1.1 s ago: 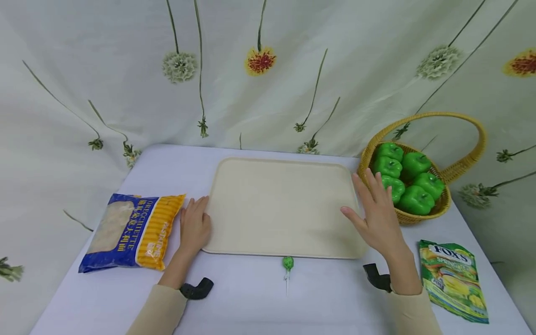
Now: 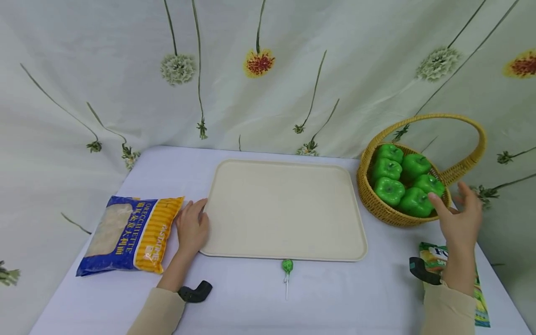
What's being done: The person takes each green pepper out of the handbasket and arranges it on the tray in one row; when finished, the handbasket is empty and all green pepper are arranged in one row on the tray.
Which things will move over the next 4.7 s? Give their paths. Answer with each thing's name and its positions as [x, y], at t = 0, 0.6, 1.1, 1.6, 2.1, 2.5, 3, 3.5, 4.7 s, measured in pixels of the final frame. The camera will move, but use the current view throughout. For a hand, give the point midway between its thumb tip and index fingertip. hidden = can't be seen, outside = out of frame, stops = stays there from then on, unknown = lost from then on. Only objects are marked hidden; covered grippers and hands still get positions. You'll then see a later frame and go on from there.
right hand: [436, 187] [424, 191] [418, 195] [413, 200] [412, 200] [415, 199] stops

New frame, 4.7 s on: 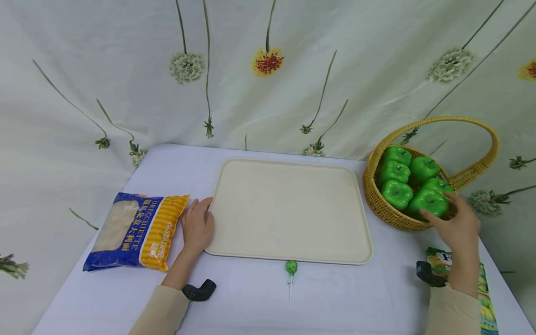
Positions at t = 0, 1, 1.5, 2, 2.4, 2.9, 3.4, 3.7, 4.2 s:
green bell pepper: [428, 204] [375, 170] [272, 168] [227, 177] [222, 183] stops
right hand: [423, 200] [371, 165] [262, 163] [216, 171] [209, 176] [206, 177] [216, 175] [241, 177] [312, 182]

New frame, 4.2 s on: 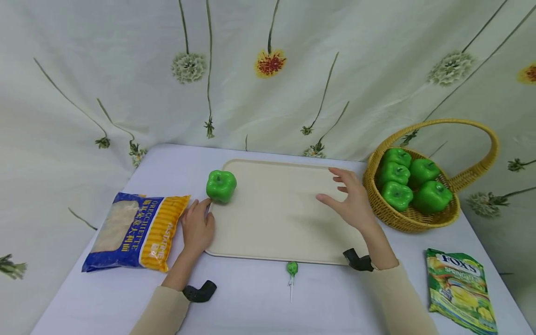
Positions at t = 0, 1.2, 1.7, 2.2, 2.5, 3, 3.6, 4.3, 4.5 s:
green bell pepper: [397, 195] [397, 195] [397, 195] [397, 195] [397, 194] [397, 195] [403, 195] [396, 182] [363, 180]
right hand: [313, 183] [408, 183] [401, 188] [395, 191] [392, 193] [391, 194] [401, 191] [394, 180] [360, 177]

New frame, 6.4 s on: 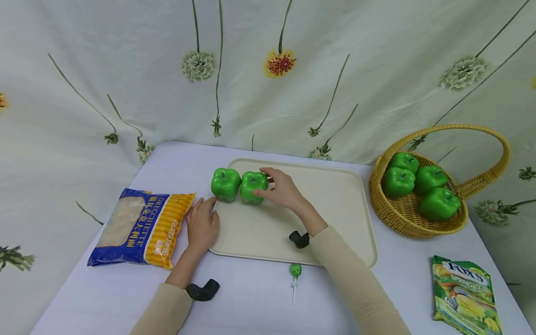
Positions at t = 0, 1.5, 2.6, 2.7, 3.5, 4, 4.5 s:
green bell pepper: [440, 204] [440, 204] [443, 203] [443, 204] [442, 204] [449, 202] [457, 192]
right hand: [247, 180] [446, 187] [443, 194] [442, 195] [439, 198] [447, 197] [455, 188]

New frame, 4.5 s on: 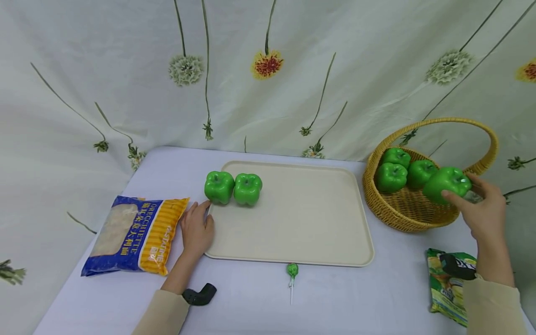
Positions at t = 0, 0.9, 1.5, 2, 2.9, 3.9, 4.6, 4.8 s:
green bell pepper: [446, 185] [382, 182] [313, 186] [284, 187] [275, 190] stops
right hand: [446, 181] [378, 181] [307, 184] [277, 185] [267, 187] [292, 189] [387, 171] [398, 168]

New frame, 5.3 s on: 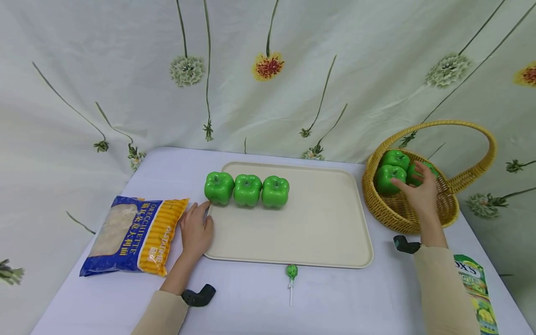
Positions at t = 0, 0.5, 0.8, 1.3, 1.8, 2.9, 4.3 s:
green bell pepper: [390, 179] [390, 179] [391, 178] [391, 178] [393, 180] [415, 172] [308, 188]
right hand: [394, 168] [388, 172] [385, 173] [385, 174] [387, 175] [410, 167] [300, 184]

